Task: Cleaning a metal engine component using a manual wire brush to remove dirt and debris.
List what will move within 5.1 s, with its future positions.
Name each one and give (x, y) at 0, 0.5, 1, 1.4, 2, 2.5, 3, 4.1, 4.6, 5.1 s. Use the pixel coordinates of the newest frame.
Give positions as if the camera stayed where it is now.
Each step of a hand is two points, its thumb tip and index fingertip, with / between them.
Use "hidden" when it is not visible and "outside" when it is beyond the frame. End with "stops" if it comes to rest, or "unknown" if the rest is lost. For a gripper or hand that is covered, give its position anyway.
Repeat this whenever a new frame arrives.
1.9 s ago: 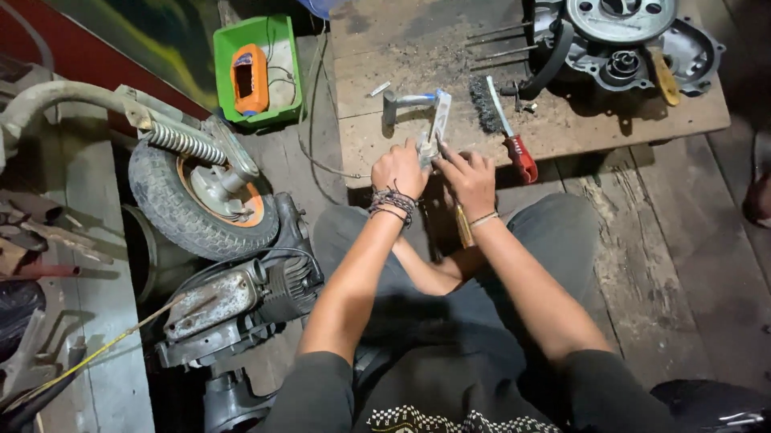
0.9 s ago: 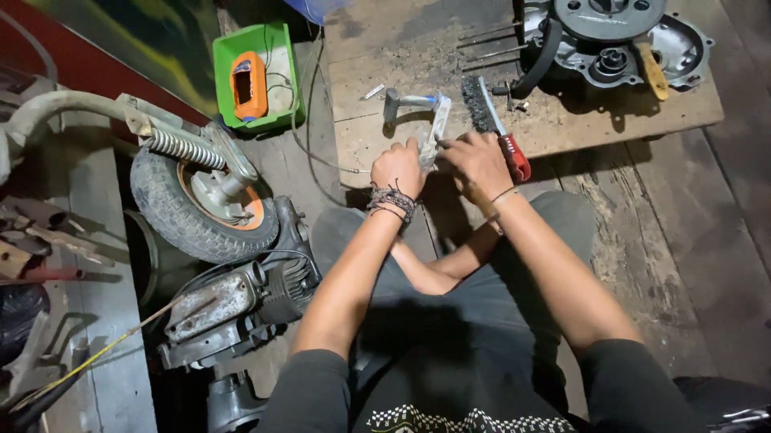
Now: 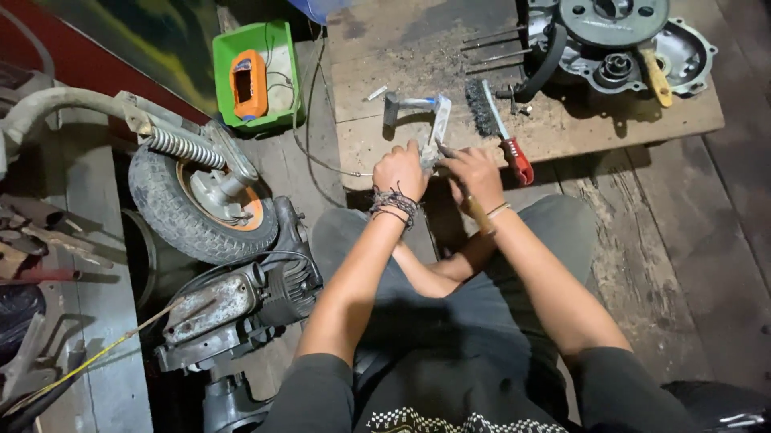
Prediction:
screwdriver with amber handle: (467, 194) (472, 189) (477, 189) (472, 188) (476, 184) (472, 183) (473, 185) (473, 174) (509, 146) (503, 143)
right hand: (446, 179)/(440, 164) (454, 172)/(445, 158) (456, 164)/(445, 157) (451, 164)/(440, 155) (453, 164)/(444, 160) (455, 159)/(444, 152) (455, 160)/(447, 153) (458, 155)/(451, 143) (473, 134)/(462, 129) (469, 129)/(466, 124)

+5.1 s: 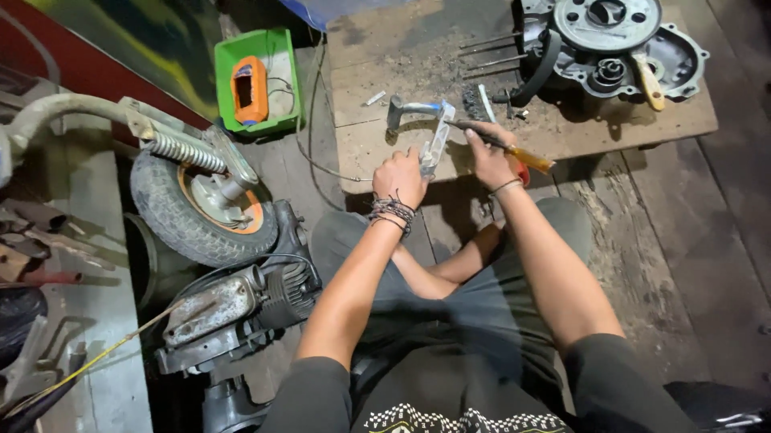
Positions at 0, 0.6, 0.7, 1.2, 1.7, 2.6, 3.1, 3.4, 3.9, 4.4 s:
screwdriver with amber handle: (501, 146) (496, 152) (479, 171) (472, 162) (482, 161) (492, 158) (487, 167) (497, 146) (504, 106) (465, 174)
right hand: (467, 132)/(465, 126) (466, 137)/(459, 131) (453, 147)/(444, 144) (453, 146)/(449, 140) (463, 149)/(454, 145) (465, 146)/(459, 143) (468, 155)/(457, 147) (468, 143)/(464, 137) (463, 126)/(474, 124) (457, 155)/(451, 149)

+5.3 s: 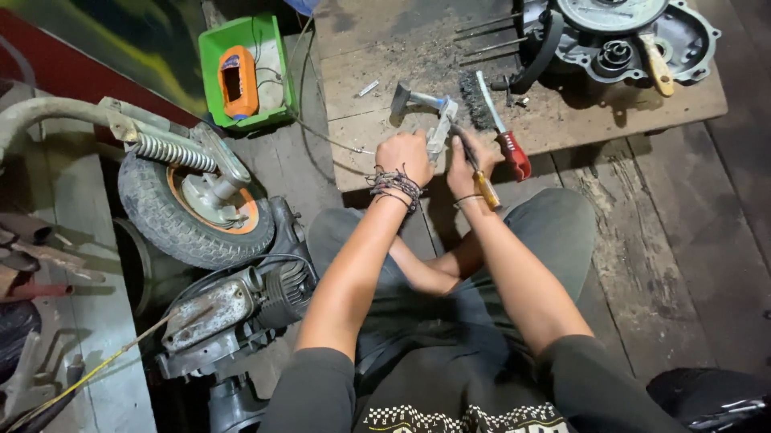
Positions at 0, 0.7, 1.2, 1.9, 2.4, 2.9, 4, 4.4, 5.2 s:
screwdriver with amber handle: (473, 164) (474, 161) (487, 137) (482, 168) (507, 125) (515, 93) (476, 169) (504, 109) (489, 135)
right hand: (457, 137)/(454, 126) (456, 125)/(458, 124) (466, 132)/(461, 125) (466, 147)/(458, 136) (475, 126)/(471, 119) (480, 111)/(480, 109) (459, 140)/(453, 132) (459, 114)/(480, 123) (465, 126)/(461, 120)

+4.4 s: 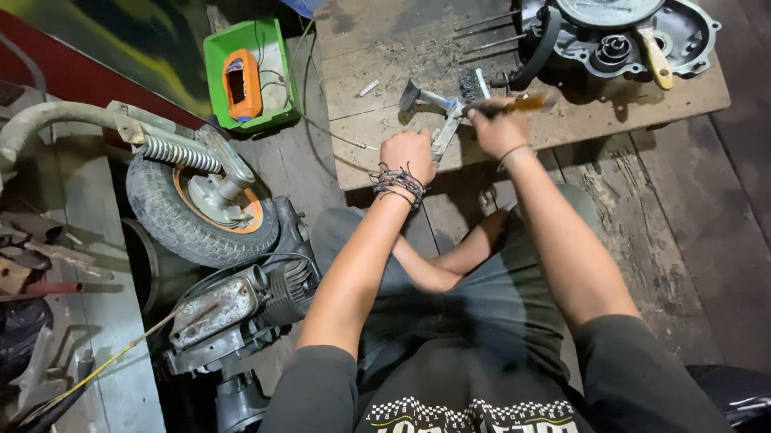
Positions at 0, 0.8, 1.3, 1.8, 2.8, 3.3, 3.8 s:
screwdriver with amber handle: (506, 107) (490, 133) (488, 178) (483, 147) (470, 168) (476, 172) (477, 175)
left hand: (429, 163)/(418, 144) (428, 160)/(418, 143) (429, 158)/(417, 142) (425, 156)/(418, 143) (425, 147)/(423, 145) (425, 142)/(427, 146) (431, 142)/(427, 146)
right hand: (461, 113)/(482, 122) (466, 125)/(462, 119) (464, 157)/(456, 144) (457, 135)/(455, 130) (458, 154)/(460, 151) (459, 155)/(451, 152) (461, 158)/(451, 157)

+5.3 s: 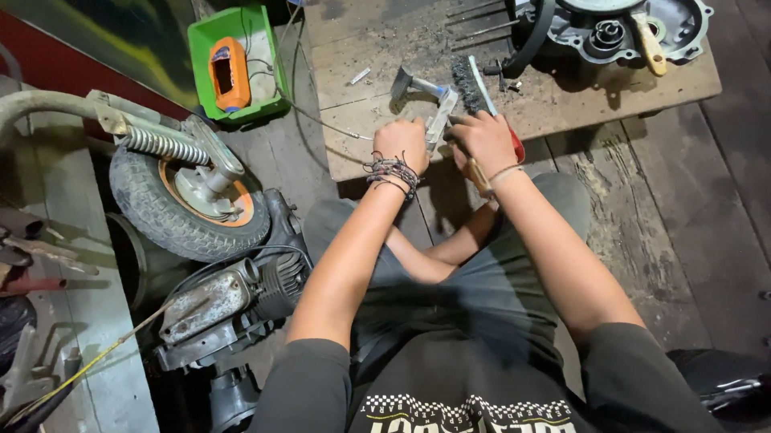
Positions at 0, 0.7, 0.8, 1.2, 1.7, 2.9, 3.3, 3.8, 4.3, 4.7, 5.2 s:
screwdriver with amber handle: (469, 159) (499, 126) (498, 131) (495, 146) (475, 138) (488, 152) (500, 144) (448, 169) (488, 145) (486, 155) (490, 151)
right hand: (453, 149)/(453, 141) (459, 126)/(453, 118) (463, 130)/(459, 123) (453, 119)/(458, 113) (452, 122)/(450, 115) (452, 132)/(456, 128) (446, 126)/(448, 121) (433, 140)/(428, 130) (442, 116)/(459, 124) (451, 126)/(452, 125) (450, 132)/(451, 128)

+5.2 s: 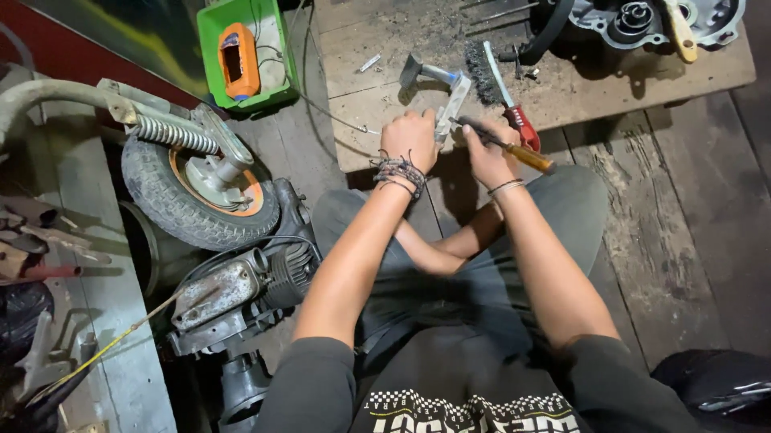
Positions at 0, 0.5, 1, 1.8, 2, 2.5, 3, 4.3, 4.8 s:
screwdriver with amber handle: (501, 144) (520, 140) (526, 146) (494, 156) (492, 147) (463, 183) (472, 184) (499, 170) (498, 150)
left hand: (432, 145)/(421, 125) (426, 150)/(424, 124) (422, 152)/(423, 126) (423, 157)/(417, 130) (424, 152)/(421, 128) (428, 151)/(420, 126) (428, 151)/(420, 125) (420, 159)/(407, 129) (419, 154)/(406, 121)
right hand: (460, 124)/(461, 120) (466, 132)/(466, 129) (481, 128)/(482, 126) (454, 147)/(456, 144) (454, 138)/(454, 135) (447, 153)/(443, 145) (447, 153)/(443, 146) (448, 151)/(448, 147) (448, 136)/(450, 135)

